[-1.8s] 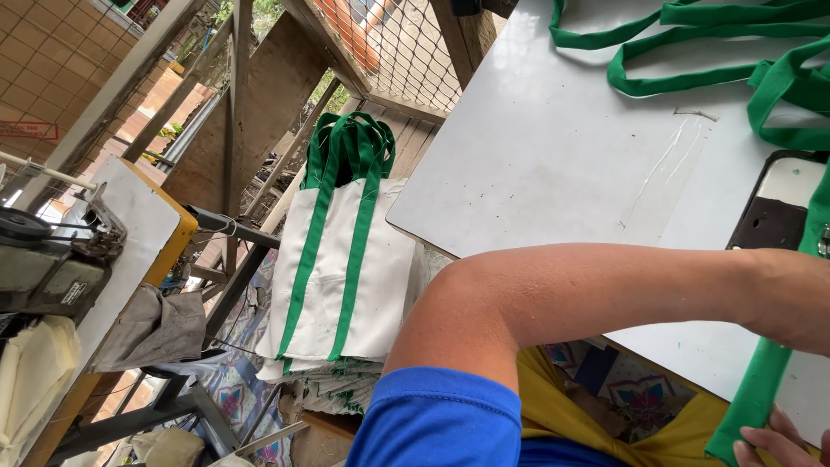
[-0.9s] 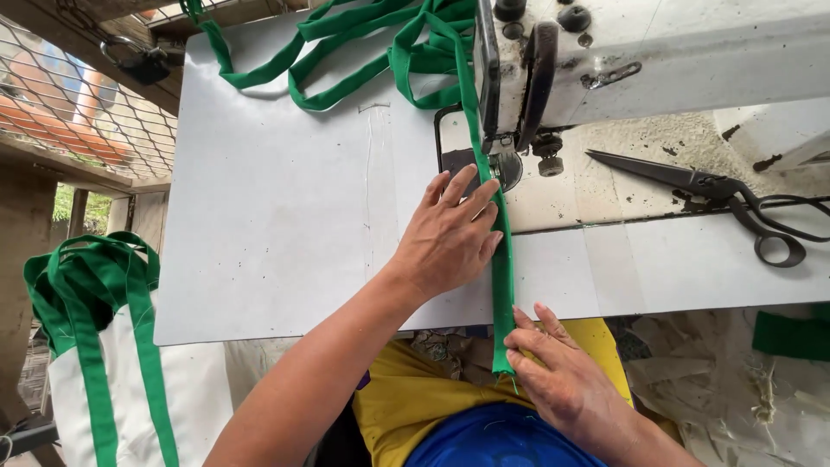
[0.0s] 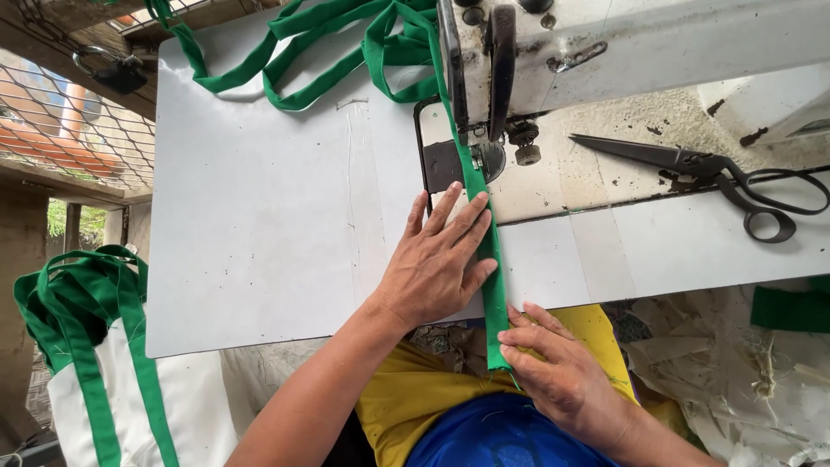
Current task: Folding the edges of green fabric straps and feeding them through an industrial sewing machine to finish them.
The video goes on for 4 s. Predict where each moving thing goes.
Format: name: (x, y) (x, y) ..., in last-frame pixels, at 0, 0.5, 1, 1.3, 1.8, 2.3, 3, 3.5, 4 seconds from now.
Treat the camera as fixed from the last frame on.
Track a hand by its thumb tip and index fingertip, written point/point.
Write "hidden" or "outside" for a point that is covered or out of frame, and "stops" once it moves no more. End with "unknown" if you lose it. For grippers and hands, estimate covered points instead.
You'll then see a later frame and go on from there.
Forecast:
long green fabric strap: (455, 130) (465, 145) (467, 152) (467, 155) stops
left hand: (490, 259)/(487, 213) (483, 229)/(475, 241) (485, 221)/(476, 243) (481, 215)/(474, 241) (495, 219)/(496, 236) (477, 228)/(486, 220) (490, 244)/(484, 219) (485, 213)/(481, 192) (493, 224)/(483, 198)
right hand: (511, 365)/(501, 355) (515, 362)/(517, 369) (518, 353)/(513, 364) (528, 348)/(515, 362) (524, 355)/(515, 364) (522, 349)/(520, 363) (510, 355)/(508, 362) (511, 308)/(506, 323) (514, 298)/(506, 307)

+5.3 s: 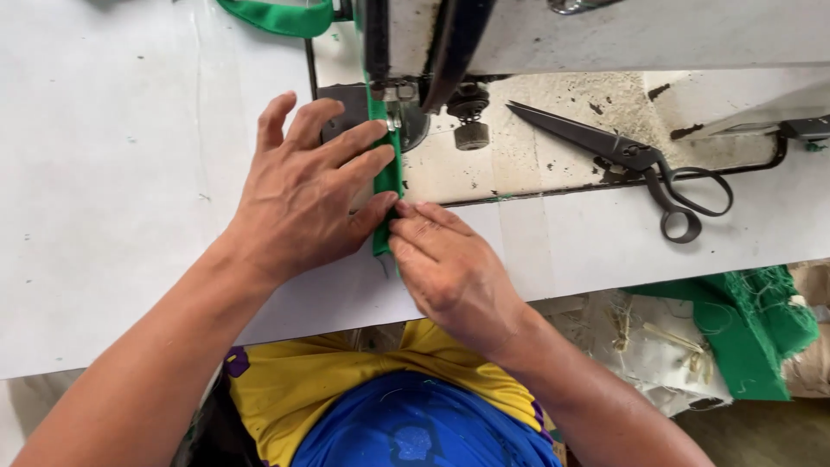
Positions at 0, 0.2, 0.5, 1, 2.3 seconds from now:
long green fabric strap: (377, 109) (375, 91) (367, 76) (364, 85) (359, 54)
left hand: (393, 192)/(387, 155) (391, 188)/(388, 141) (390, 166)/(382, 118) (370, 222)/(385, 209) (374, 178)/(384, 166)
right hand: (395, 242)/(389, 239) (399, 233)/(391, 229) (401, 206)/(393, 210) (394, 225)/(391, 206) (396, 195)/(391, 162)

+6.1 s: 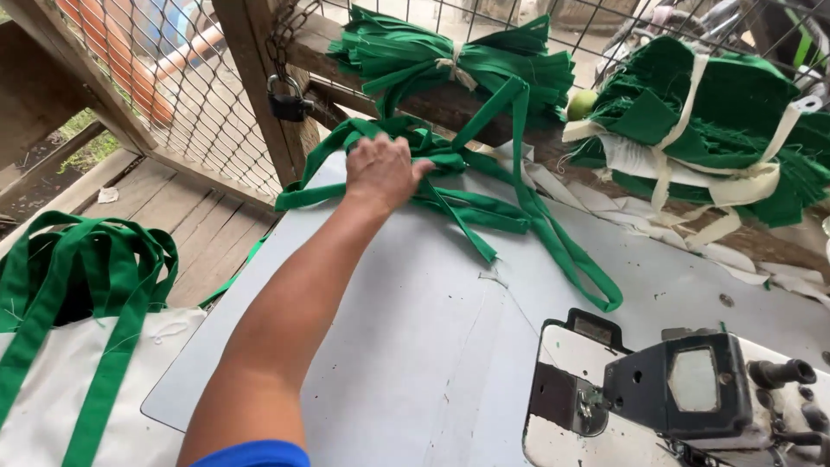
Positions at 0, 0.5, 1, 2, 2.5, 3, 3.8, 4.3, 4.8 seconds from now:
long green fabric strap: (418, 158) (479, 203) (473, 272) (490, 214) (488, 265) (471, 309) (468, 306) (512, 297) (477, 272)
left hand: (432, 165)/(397, 153) (504, 234)/(511, 207) (557, 394)/(582, 346) (407, 256)/(403, 255) (508, 380)/(504, 375) outside/(571, 461) (465, 375)/(487, 360) (562, 419)/(571, 389) outside/(550, 412)

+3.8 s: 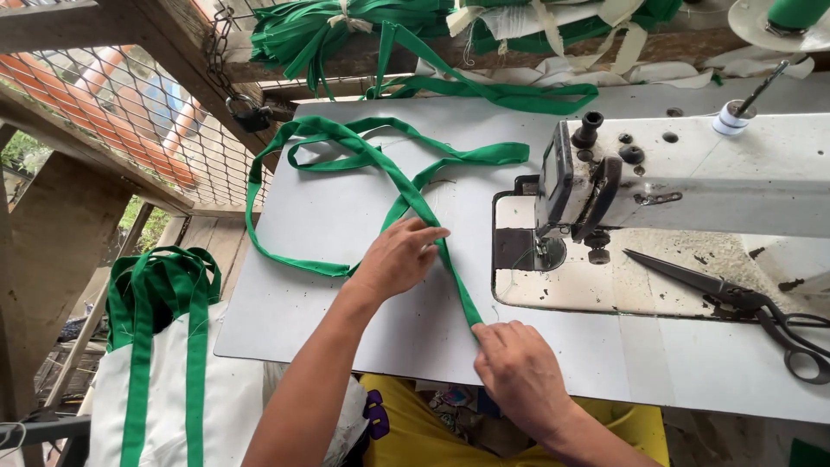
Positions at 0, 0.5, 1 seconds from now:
long green fabric strap: (409, 191) (445, 172) (414, 165)
left hand: (432, 246)/(449, 230) (529, 255)/(524, 226) (527, 293)/(517, 253)
right hand: (481, 348)/(475, 326) (560, 344)/(524, 313) unknown

